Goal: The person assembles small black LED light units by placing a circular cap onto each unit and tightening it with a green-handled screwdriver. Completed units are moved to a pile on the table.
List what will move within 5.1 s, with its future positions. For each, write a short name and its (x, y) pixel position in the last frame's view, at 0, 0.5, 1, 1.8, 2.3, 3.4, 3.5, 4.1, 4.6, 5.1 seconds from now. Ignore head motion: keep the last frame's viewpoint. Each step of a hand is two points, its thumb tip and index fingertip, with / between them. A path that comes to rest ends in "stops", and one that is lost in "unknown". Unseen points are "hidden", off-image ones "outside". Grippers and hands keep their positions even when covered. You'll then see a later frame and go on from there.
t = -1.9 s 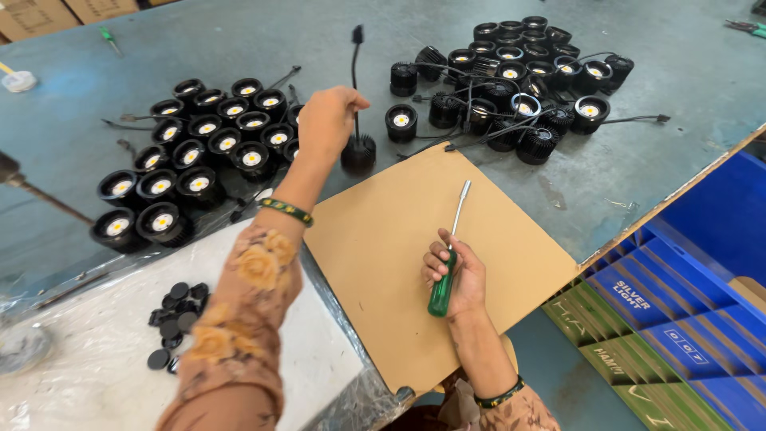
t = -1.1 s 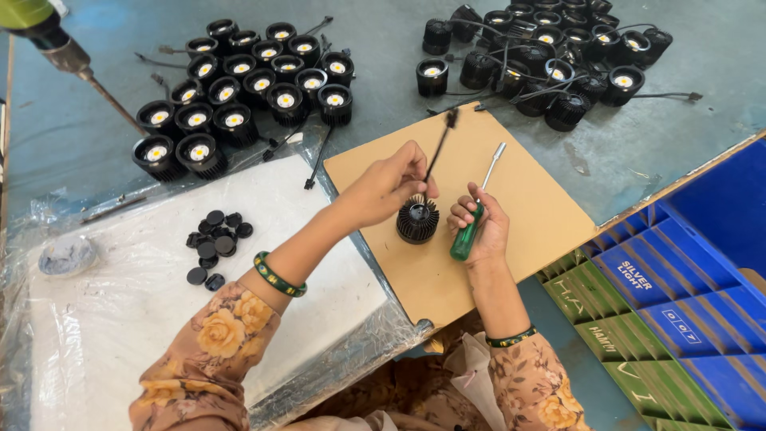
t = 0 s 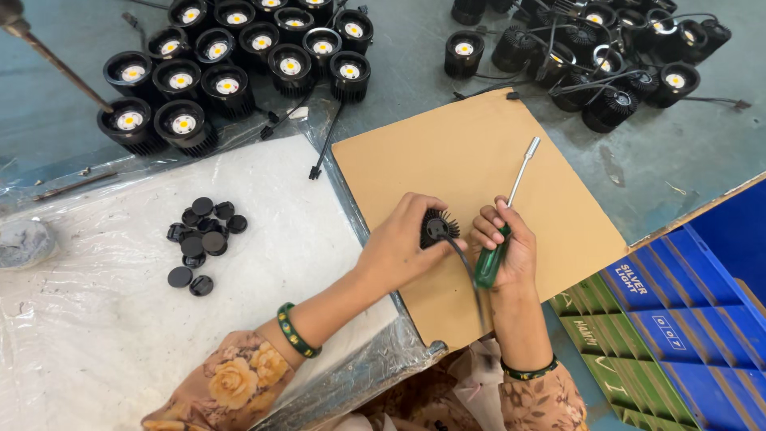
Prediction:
green-handled screwdriver: (503, 225) (502, 228) (474, 226) (468, 204) (467, 201) (450, 200) (449, 200) (448, 203) (445, 205) (441, 208)
black LED light unit with cable: (436, 230) (427, 243) (419, 253) (431, 248) (424, 250) (412, 244) (412, 245) (410, 248) (407, 251) (404, 254)
round black cap: (237, 224) (237, 224) (237, 224) (237, 224) (237, 224) (271, 229) (281, 238) (274, 270) (273, 269) (329, 277)
left hand: (457, 245)/(438, 204) (442, 230)/(433, 224) (435, 223)/(427, 227) (426, 278)/(435, 220) (414, 282)/(425, 231) (272, 236)/(264, 224) (281, 246)/(276, 231) (265, 283)/(272, 252) (275, 286)/(271, 257) (327, 296)/(328, 266)
right hand: (505, 206)/(503, 204) (503, 207)/(502, 206) (454, 224)/(462, 211) (446, 207)/(450, 188) (440, 207)/(452, 182) (428, 194)/(427, 181) (428, 194)/(427, 182) (426, 195)/(425, 183) (424, 199)/(423, 189) (421, 203)/(419, 191)

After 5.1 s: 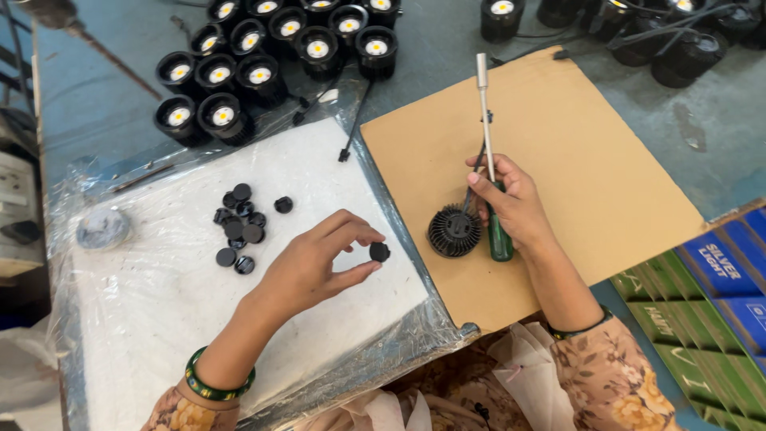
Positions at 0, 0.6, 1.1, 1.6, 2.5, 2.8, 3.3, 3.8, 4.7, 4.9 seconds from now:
green-handled screwdriver: (493, 182) (480, 191) (476, 196) (476, 199) (634, 240) (555, 234) (557, 231) (588, 228) (629, 277) (648, 247)
round black cap: (379, 251) (447, 232) (448, 235) (452, 235) (465, 235) (466, 234) (467, 234) (470, 236) (474, 239) (477, 239)
left hand: (379, 269)/(379, 241) (445, 248)/(451, 223) (445, 247)/(450, 224) (449, 247)/(449, 229) (465, 250)/(466, 228) (469, 250)/(471, 230) (462, 250)/(471, 228) (463, 245)/(473, 226) (466, 288)/(461, 203) (477, 280)/(466, 203)
right hand: (471, 178)/(470, 166) (457, 185)/(455, 176) (453, 191)/(450, 179) (453, 193)/(450, 183) (761, 257)/(629, 226) (623, 240)/(534, 240) (615, 241)/(537, 242) (690, 244)/(577, 236) (717, 296)/(603, 279) outside/(659, 271)

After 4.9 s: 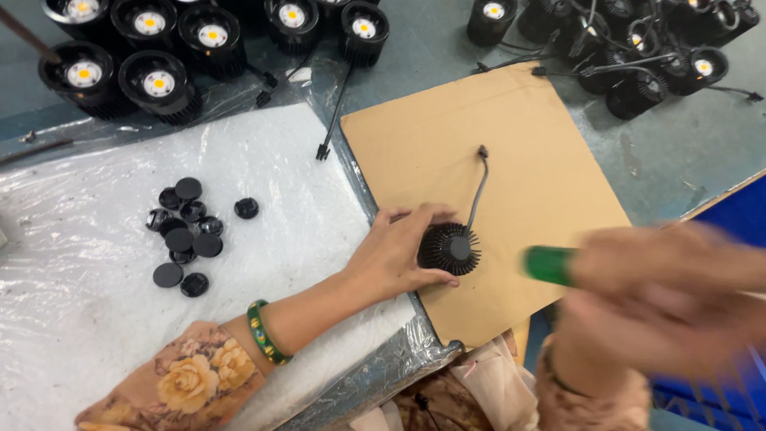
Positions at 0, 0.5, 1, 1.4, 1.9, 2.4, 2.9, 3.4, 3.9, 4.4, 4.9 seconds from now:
green-handled screwdriver: (634, 275) (531, 212) (542, 203) (488, 196) (500, 197) (495, 192) (495, 193) (501, 199) (502, 198) (513, 194) (525, 200)
black LED light unit with cable: (449, 249) (451, 254) (449, 259) (455, 231) (444, 237) (340, 62) (344, 39) stops
black LED light unit with cable: (491, 19) (491, 19) (491, 19) (491, 19) (491, 19) (491, 19) (491, 19) (492, 27) (455, 118) (440, 255) (450, 258)
round black cap: (460, 248) (465, 255) (459, 258) (472, 234) (460, 237) hidden hidden hidden hidden hidden hidden
left hand: (460, 289)/(450, 212) (458, 288)/(448, 213) (450, 294)/(456, 231) (429, 252)/(451, 244) (439, 275)/(451, 245) (346, 93)/(341, 59) (352, 55)/(355, 49) (496, 30)/(523, 15) (460, 133)/(447, 98) (415, 279)/(453, 232) (457, 302)/(461, 229)
right hand: outside/(645, 298) (562, 218)/(510, 221) (561, 182)/(529, 190) (488, 187)/(467, 186) (496, 186)/(477, 184) (492, 180)/(473, 179) (492, 184)/(474, 181) (506, 186)/(493, 182) (502, 184)/(494, 181) (514, 182)/(504, 177) (532, 186)/(519, 180)

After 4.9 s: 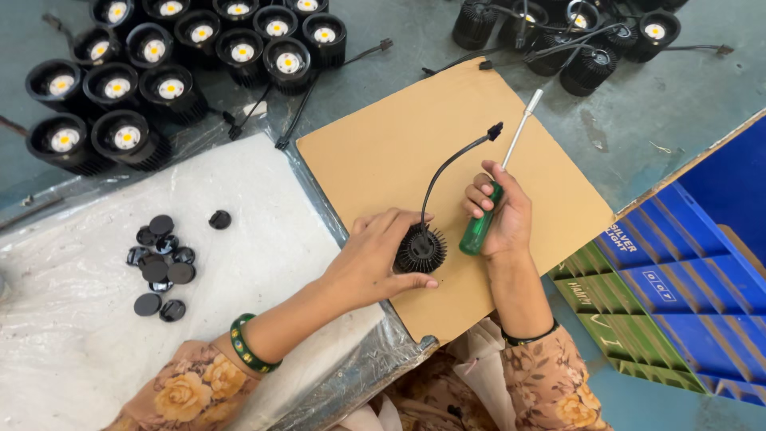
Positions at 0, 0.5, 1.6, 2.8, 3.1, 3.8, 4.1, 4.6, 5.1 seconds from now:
green-handled screwdriver: (497, 183) (499, 183) (506, 173) (502, 176) (483, 194) (462, 235) (457, 237) (456, 239) (545, 239)
black LED light unit with cable: (420, 249) (423, 252) (425, 247) (425, 247) (425, 247) (410, 259) stops
round black cap: (219, 219) (219, 219) (219, 219) (252, 238) (285, 243) (419, 254) stops
left hand: (435, 292)/(429, 219) (434, 290)/(433, 222) (365, 191)/(365, 175) (257, 246)/(238, 232) (297, 254)/(291, 234) (412, 273)/(414, 243) (415, 274)/(414, 245) (412, 270)/(405, 249) (419, 277)/(408, 250)
right hand: (500, 168)/(488, 165) (502, 169)/(490, 163) (507, 157)/(496, 157) (501, 159)/(492, 157) (485, 172)/(470, 172) (444, 240)/(436, 222) (442, 243)/(432, 224) (444, 245)/(432, 227) (545, 245)/(515, 246)

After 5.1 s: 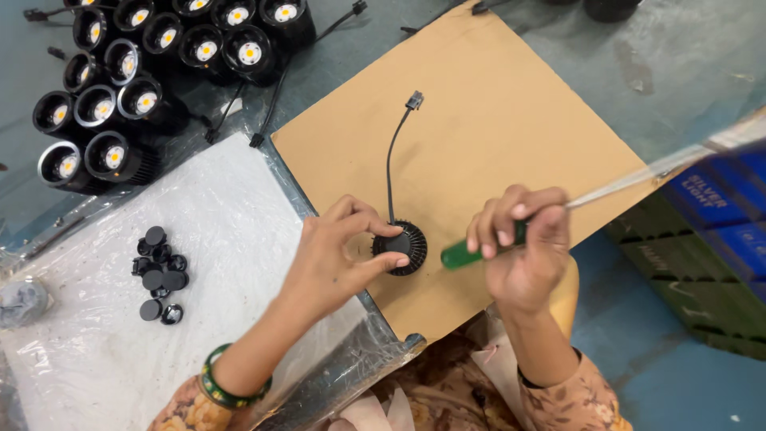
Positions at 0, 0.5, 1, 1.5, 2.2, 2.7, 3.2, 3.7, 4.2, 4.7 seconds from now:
green-handled screwdriver: (551, 215) (520, 213) (482, 203) (597, 237) (589, 230) (658, 258) (493, 225) (458, 227) (550, 229) (474, 225)
black LED light unit with cable: (399, 248) (416, 243) (418, 246) (420, 246) (419, 245) (418, 245) (416, 247) (413, 247) (409, 250) (396, 255)
round black cap: (397, 244) (409, 240) (409, 241) (412, 243) (412, 243) (410, 244) (419, 243) (413, 244) (400, 247) (390, 252)
left hand: (404, 267)/(392, 237) (421, 262)/(403, 242) (426, 262)/(409, 249) (426, 264)/(408, 252) (424, 262)/(404, 249) (421, 261)/(401, 248) (422, 264)/(419, 231) (418, 262)/(400, 234) (411, 270)/(397, 234) (389, 269)/(385, 245)
right hand: (548, 224)/(516, 226) (593, 234)/(507, 235) (571, 208)/(477, 209) (733, 280)/(562, 248) (755, 276)/(559, 244) (732, 289)/(617, 269) (457, 258)/(457, 237) (429, 255)/(437, 234) (528, 219)/(509, 237) (467, 215)/(449, 227)

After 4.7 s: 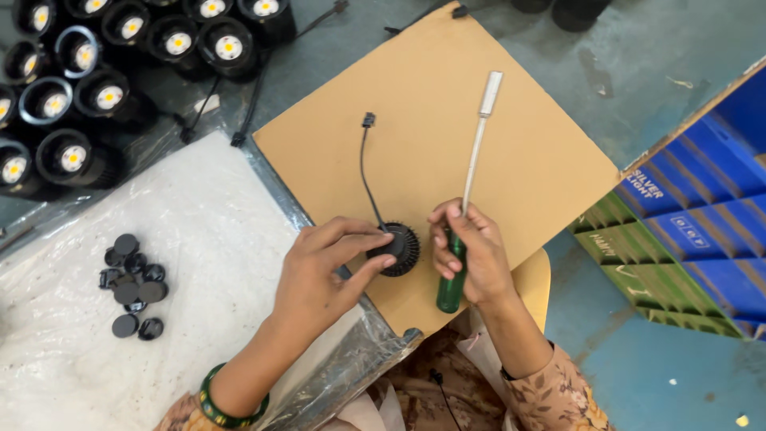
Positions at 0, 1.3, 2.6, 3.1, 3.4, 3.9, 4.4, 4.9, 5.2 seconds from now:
green-handled screwdriver: (463, 218) (564, 232) (466, 208) (509, 205) (483, 199) (556, 221) (650, 239) (552, 218) (598, 224)
black LED light unit with cable: (393, 249) (393, 246) (396, 243) (398, 242) (400, 244) (400, 241) (439, 241) stops
round black cap: (393, 245) (397, 243) (406, 240) (410, 239) (411, 241) (409, 237) (446, 235) (451, 243) (452, 240)
left hand: (390, 263)/(385, 239) (402, 261)/(389, 233) (408, 259)/(391, 241) (406, 254)/(389, 242) (408, 259)/(393, 246) (410, 274)/(385, 211) (458, 280)/(423, 211) (457, 282)/(428, 218) (459, 284)/(429, 217)
right hand: (456, 209)/(439, 220) (677, 241)/(532, 239) (543, 218)/(455, 228) (560, 203)/(468, 216) (522, 210)/(458, 220) (633, 213)/(537, 230) outside/(632, 255) (603, 226)/(524, 244) (742, 222)/(593, 220)

